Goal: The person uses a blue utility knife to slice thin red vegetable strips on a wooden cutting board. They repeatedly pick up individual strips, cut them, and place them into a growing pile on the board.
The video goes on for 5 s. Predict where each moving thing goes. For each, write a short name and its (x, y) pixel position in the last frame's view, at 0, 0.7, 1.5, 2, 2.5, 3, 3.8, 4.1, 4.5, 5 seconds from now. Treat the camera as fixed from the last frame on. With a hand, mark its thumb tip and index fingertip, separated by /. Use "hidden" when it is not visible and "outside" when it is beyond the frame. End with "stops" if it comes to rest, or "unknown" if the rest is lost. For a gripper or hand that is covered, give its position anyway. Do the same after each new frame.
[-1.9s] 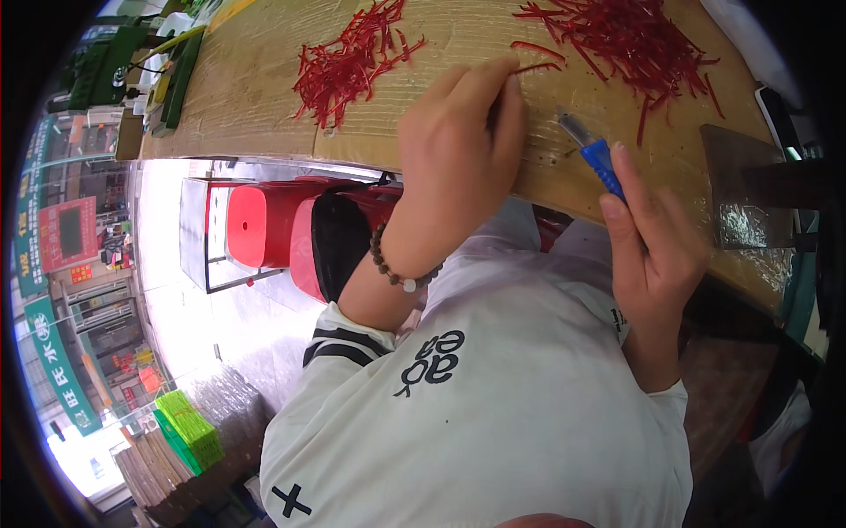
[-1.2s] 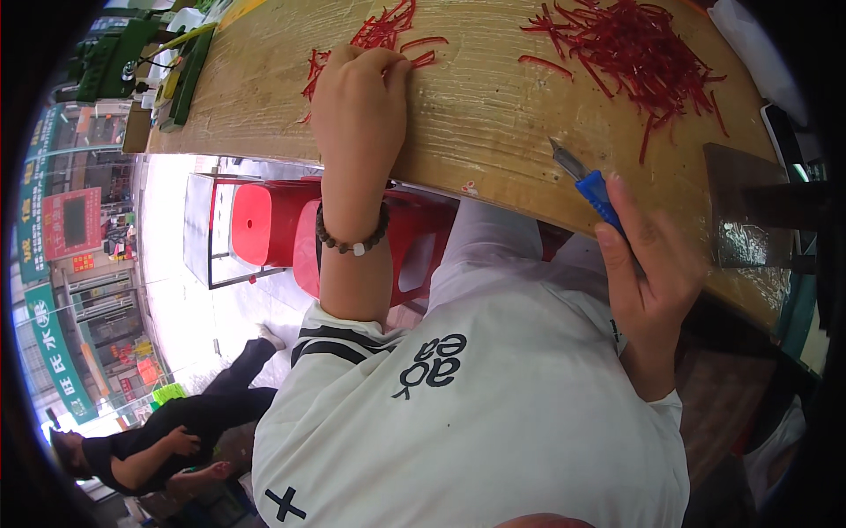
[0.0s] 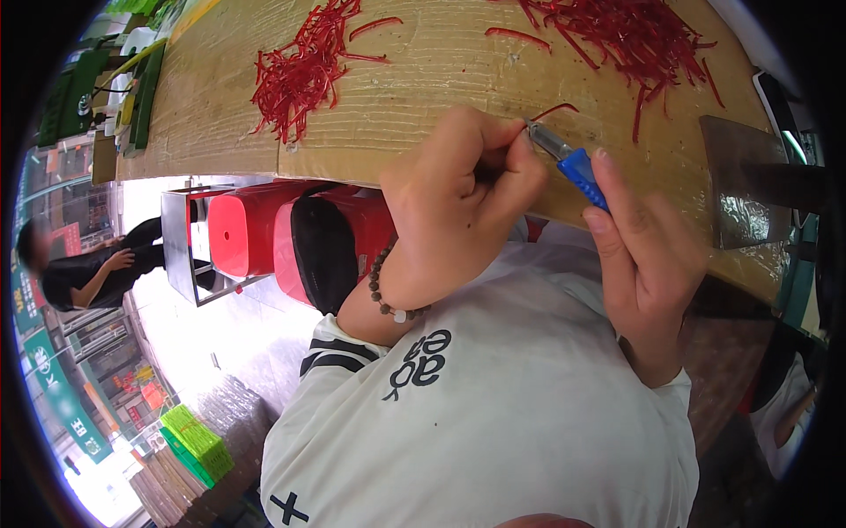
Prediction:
blue utility knife: (575, 166) (614, 173) (620, 206) (616, 207) (620, 191) (620, 195) (598, 182) (622, 202) (619, 206) (623, 198)
thin red strip: (551, 110) (551, 78) hidden hidden hidden hidden hidden hidden hidden hidden
thin red strip: hidden hidden hidden hidden (486, 102) (414, 67) (527, 86) hidden hidden hidden
left hand: (521, 140)/(505, 138) (518, 86)/(509, 83) (377, 14)/(374, 2) (339, 11)/outside (471, 72)/(464, 55) (380, 83)/(344, 21) (498, 115)/(493, 81) (493, 12)/outside (430, 111)/(432, 97) (508, 27)/(503, 3)
right hand: (600, 210)/(599, 155) (620, 211)/(639, 153) (607, 237)/(635, 179) (602, 241)/(631, 180) (605, 229)/(637, 167) (606, 233)/(635, 170) (604, 231)/(620, 166) (612, 242)/(636, 176) (607, 245)/(631, 179) (611, 237)/(641, 172)

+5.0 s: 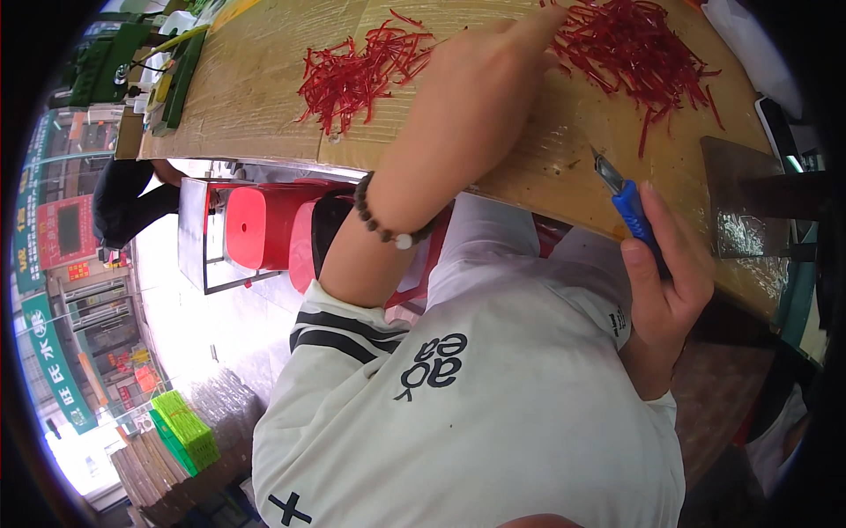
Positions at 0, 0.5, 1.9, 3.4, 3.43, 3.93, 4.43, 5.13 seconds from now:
blue utility knife: (628, 202) (626, 209) (592, 164) (617, 191) (617, 193) (613, 196) (683, 192) (629, 172)
thin red strip: hidden hidden hidden hidden hidden hidden (625, 175) (577, 110)
left hand: (537, 51)/(534, 30) (392, 14)/(396, 8) (538, 146)/(521, 155) outside outside (424, 21)/(420, 15) (581, 165)/(609, 144) (558, 135)/(558, 129)
right hand: (616, 237)/(643, 179) (616, 244)/(641, 188) (607, 210)/(612, 160) (608, 233)/(635, 175) (608, 233)/(635, 174) (606, 236)/(631, 179) (632, 203)/(647, 159) (630, 209)/(646, 162)

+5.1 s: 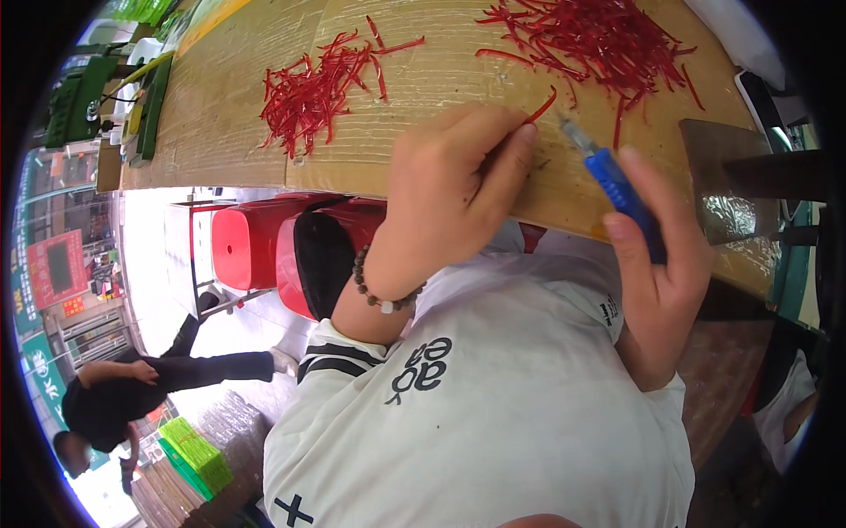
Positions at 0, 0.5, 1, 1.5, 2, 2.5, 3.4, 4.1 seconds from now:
blue utility knife: (603, 168) (572, 176) (590, 149) (641, 184) (620, 195) (580, 180) (639, 179) (623, 190)
thin red strip: (542, 107) (539, 118) (528, 124) hidden hidden hidden hidden hidden
thin red strip: (381, 79) (381, 79) (381, 79) (381, 79) (385, 79) (526, 114) (493, 75) hidden
thin red strip: (400, 46) (400, 46) (400, 46) (400, 46) (400, 46) (400, 46) (400, 46) (416, 55)
left hand: (523, 136)/(524, 129) (516, 150)/(518, 135) (503, 155)/(504, 141) (535, 84)/(528, 54) (395, 96)/(375, 99) (499, 138)/(483, 131) (487, 87)/(476, 75) (388, 56)/(384, 50)
right hand: (606, 206)/(621, 155) (594, 219)/(595, 168) (602, 199)/(604, 150) (629, 220)/(652, 166) (612, 234)/(636, 176) (596, 220)/(604, 168) (635, 211)/(649, 159) (617, 224)/(641, 174)

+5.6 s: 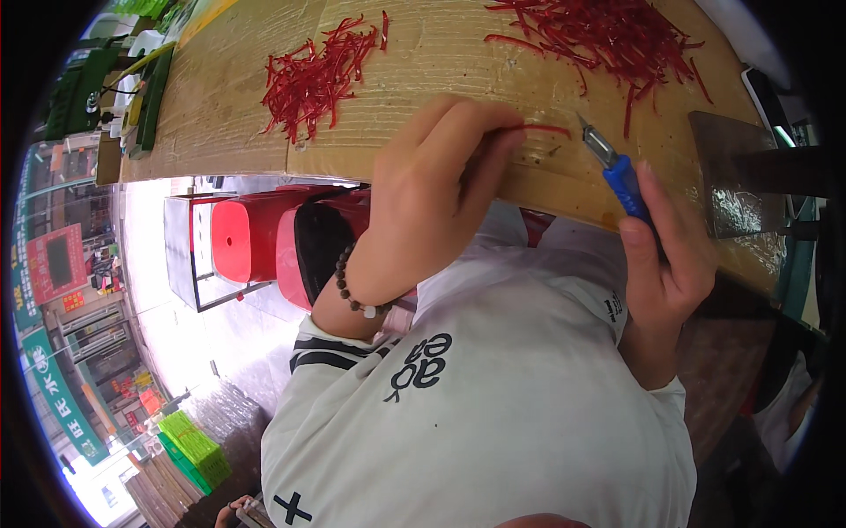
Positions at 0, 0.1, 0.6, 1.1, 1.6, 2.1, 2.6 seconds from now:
blue utility knife: (620, 177) (608, 175) (592, 174) (590, 174) (608, 140) (619, 171) (612, 176)
thin red strip: (542, 128) (562, 113) (543, 102) (559, 107) (538, 116) hidden hidden
thin red strip: (385, 29) (385, 29) (385, 29) (385, 29) (385, 29) (385, 29) (410, 43)
left hand: (508, 140)/(506, 125) (529, 133)/(525, 120) (516, 132)/(508, 119) (524, 137)/(526, 124) (509, 134)/(511, 123) (526, 35)/(514, 17) (400, 60)/(390, 54)
right hand: (611, 215)/(637, 159) (608, 212)/(627, 156) (604, 215)/(612, 163) (602, 216)/(611, 164) (615, 191)/(621, 144) (619, 206)/(637, 155) (612, 207)/(630, 157)

